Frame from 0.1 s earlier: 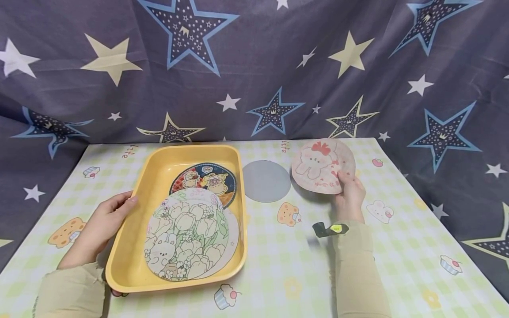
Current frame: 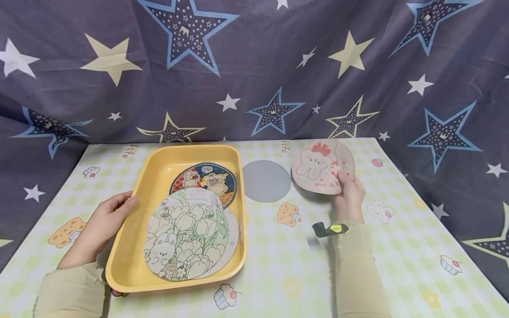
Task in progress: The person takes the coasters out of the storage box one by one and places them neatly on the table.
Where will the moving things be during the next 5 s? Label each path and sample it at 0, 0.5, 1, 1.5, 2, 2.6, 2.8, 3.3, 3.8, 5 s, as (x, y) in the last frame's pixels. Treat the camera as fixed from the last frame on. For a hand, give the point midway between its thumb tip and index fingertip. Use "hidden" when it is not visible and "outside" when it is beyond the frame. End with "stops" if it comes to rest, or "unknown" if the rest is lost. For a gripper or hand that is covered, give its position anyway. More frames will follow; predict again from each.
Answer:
pink bunny coaster: (323, 166) (322, 170) (321, 170) (321, 172) (321, 173) (321, 174) (320, 175) (319, 178) stops

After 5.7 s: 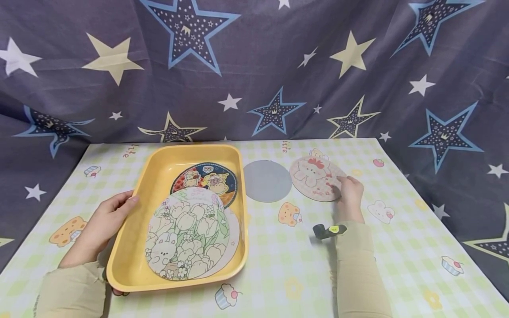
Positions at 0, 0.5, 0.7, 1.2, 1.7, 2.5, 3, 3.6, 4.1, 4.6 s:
right hand: (337, 177) (336, 176) (337, 175) (336, 173) (333, 169) (328, 164) (324, 160) (321, 159) (317, 156) (311, 154)

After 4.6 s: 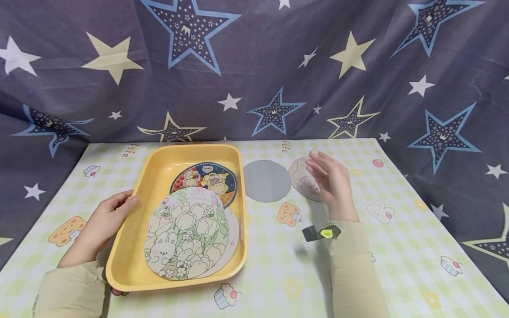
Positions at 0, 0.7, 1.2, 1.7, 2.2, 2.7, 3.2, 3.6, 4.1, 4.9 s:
right hand: (310, 154) (293, 155) (285, 155) (272, 159) (261, 163) (250, 165) (236, 165) (224, 164) (209, 166) (193, 174)

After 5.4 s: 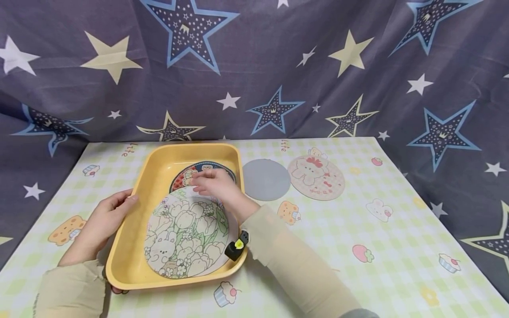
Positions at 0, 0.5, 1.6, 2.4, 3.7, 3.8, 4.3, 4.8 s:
right hand: (186, 179) (185, 182) (187, 192) (186, 193) (186, 209) (184, 209) stops

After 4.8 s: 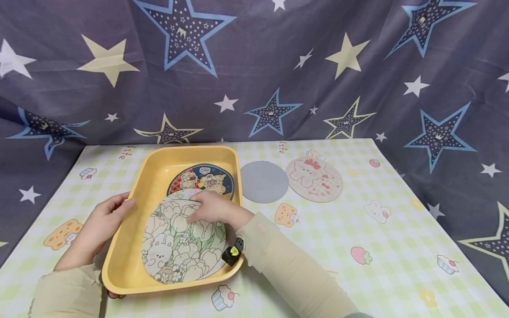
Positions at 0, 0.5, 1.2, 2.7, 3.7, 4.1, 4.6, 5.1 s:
green tulip coaster: (184, 241) (179, 238) (173, 222) (204, 193) (241, 183) (254, 180) (266, 175) (278, 171)
right hand: (180, 216) (179, 210) (181, 198) (217, 175) (253, 169) (265, 168) (277, 165) (288, 162)

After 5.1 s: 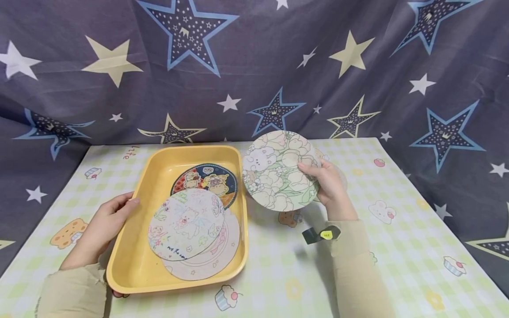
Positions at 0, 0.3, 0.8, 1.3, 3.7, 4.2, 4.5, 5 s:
green tulip coaster: (282, 170) (290, 170) (299, 169) (309, 165) (366, 170) (365, 175) stops
right hand: (291, 162) (300, 161) (308, 162) (318, 160) (374, 179) unknown

